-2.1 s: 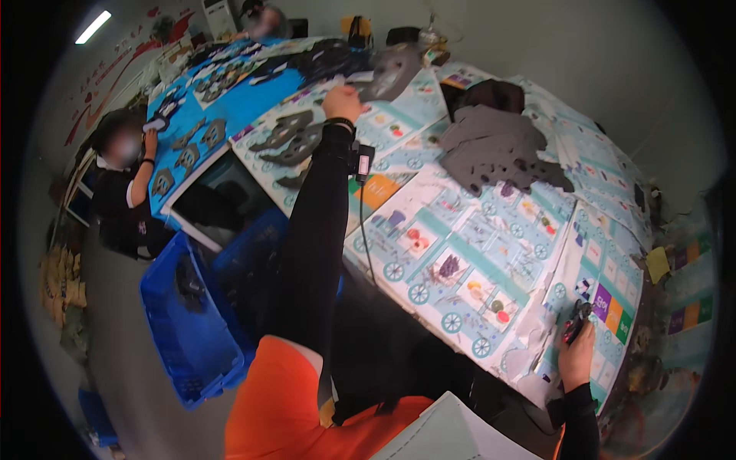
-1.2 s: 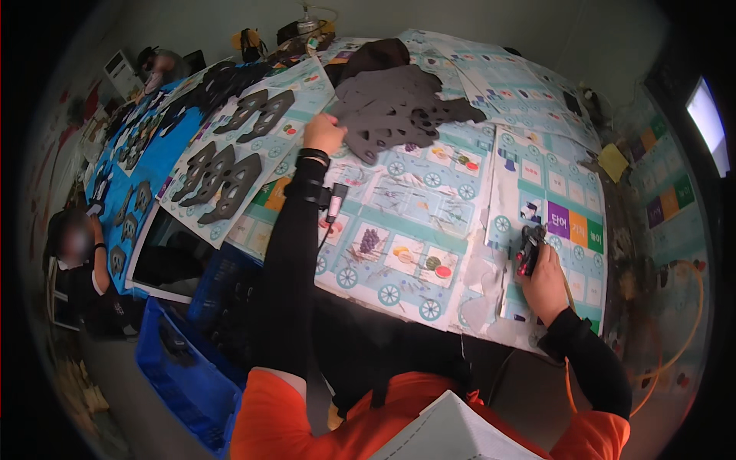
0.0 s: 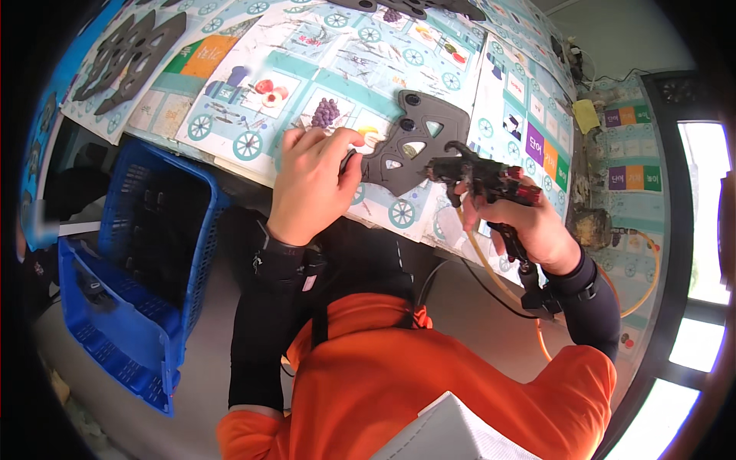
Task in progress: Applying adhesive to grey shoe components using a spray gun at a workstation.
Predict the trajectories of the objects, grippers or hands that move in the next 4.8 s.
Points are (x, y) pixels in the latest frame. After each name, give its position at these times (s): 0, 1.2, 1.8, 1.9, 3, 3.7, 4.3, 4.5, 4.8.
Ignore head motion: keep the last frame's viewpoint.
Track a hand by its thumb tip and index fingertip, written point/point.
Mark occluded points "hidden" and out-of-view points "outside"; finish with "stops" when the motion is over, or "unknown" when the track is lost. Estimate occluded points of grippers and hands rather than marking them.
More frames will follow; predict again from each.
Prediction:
black and red spray gun: (489, 184) (485, 182) (502, 158) (502, 156) (494, 149) (484, 152) (490, 179) (487, 176) (475, 173)
right hand: (489, 212)/(465, 195) (485, 218)/(478, 211) (501, 186)/(491, 182) (501, 184)/(492, 181) (495, 177)/(485, 175) (485, 182)/(478, 179) (489, 206)/(491, 211) (484, 204)/(487, 211) (476, 204)/(473, 207)

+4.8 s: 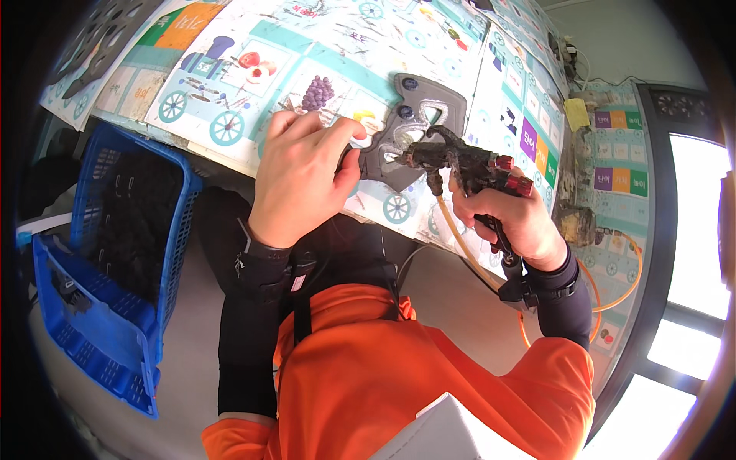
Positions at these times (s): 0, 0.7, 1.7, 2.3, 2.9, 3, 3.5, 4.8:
black and red spray gun: (477, 170) (506, 154) (499, 171) stops
grey shoe panel with cutouts: (411, 132) (416, 127) hidden outside outside outside stops
grey shoe panel with cutouts: hidden hidden outside outside outside outside outside (435, 67)
left hand: (348, 152)/(358, 138) (341, 137)/(342, 114) unknown
right hand: (474, 202)/(472, 205) (501, 184)/(514, 162) (466, 219)/(470, 210) (463, 219)/(466, 214) (458, 220)/(461, 213) (460, 221)/(463, 215) (462, 220)/(465, 215) (476, 213)/(480, 207)

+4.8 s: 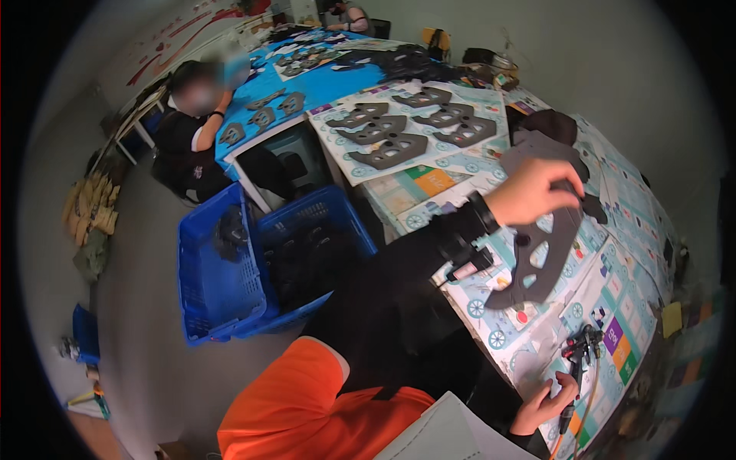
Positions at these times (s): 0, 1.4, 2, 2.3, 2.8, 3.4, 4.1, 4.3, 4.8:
grey shoe panel with cutouts: (541, 253) (507, 174) hidden hidden hidden hidden hidden hidden hidden
left hand: (574, 202)/(576, 191) (461, 247)/(465, 243) (340, 341)/(335, 343) (333, 348)/(333, 351) (272, 347)/(281, 346) (195, 354)/(206, 359) (203, 343)/(215, 349) (207, 342)/(219, 346) (209, 331)/(220, 337)
right hand: (552, 382)/(557, 378) (458, 265)/(458, 260) (371, 241)/(367, 236) (355, 237)/(351, 235) (280, 202)/(278, 204) unknown

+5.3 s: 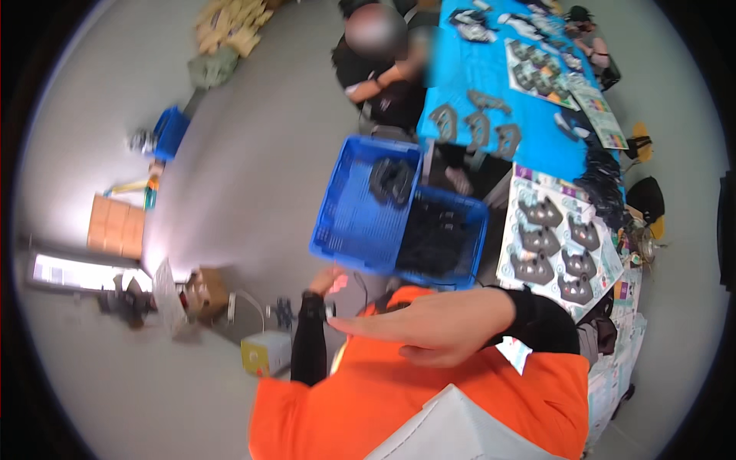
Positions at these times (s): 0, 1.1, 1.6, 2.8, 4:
left hand: (343, 266)/(345, 268) (330, 261)/(348, 266) (413, 319)/(392, 365) (370, 271)/(370, 260) (353, 263)/(356, 255)
right hand: (423, 349)/(368, 323) (460, 258)/(473, 265) (469, 269)/(480, 275) (504, 369)/(495, 379) (409, 297)/(419, 263)

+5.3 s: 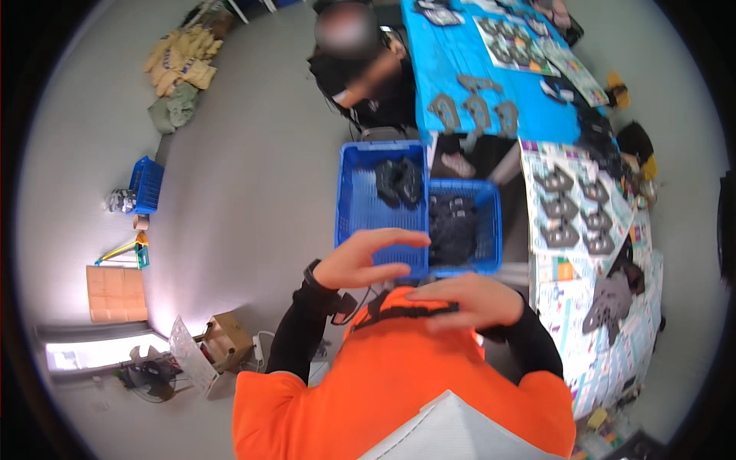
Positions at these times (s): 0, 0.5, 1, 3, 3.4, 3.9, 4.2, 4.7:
left hand: (395, 288)/(417, 245) (322, 332)/(360, 282) (401, 291)/(418, 283) (298, 327)/(300, 320) (292, 306)/(296, 304) (250, 270)/(253, 281) outside/(135, 446) (289, 404)/(311, 383)
right hand: (448, 326)/(422, 281) (480, 285)/(476, 290) (412, 321)/(398, 312) (416, 307)/(422, 315) (462, 280)/(455, 290) (449, 306)/(450, 311) (456, 299)/(455, 305) (435, 307)/(436, 311)

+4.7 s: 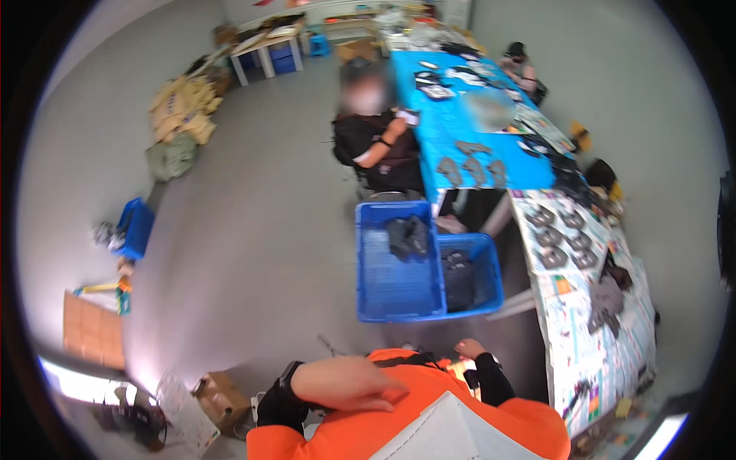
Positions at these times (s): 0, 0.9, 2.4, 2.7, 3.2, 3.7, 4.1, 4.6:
left hand: (389, 416)/(408, 389) (211, 293)/(245, 301) (352, 354)/(355, 307) (358, 328)/(366, 288) (367, 325)/(374, 302) (338, 307)/(337, 304) (330, 342)/(344, 344) (281, 329)/(296, 301)
right hand: (456, 347)/(457, 352) (471, 356)/(471, 360) (459, 315)/(460, 291) (491, 371)/(484, 329) (479, 345)/(457, 313) (445, 350)/(449, 351) (455, 329)/(457, 332) (461, 329)/(461, 331)

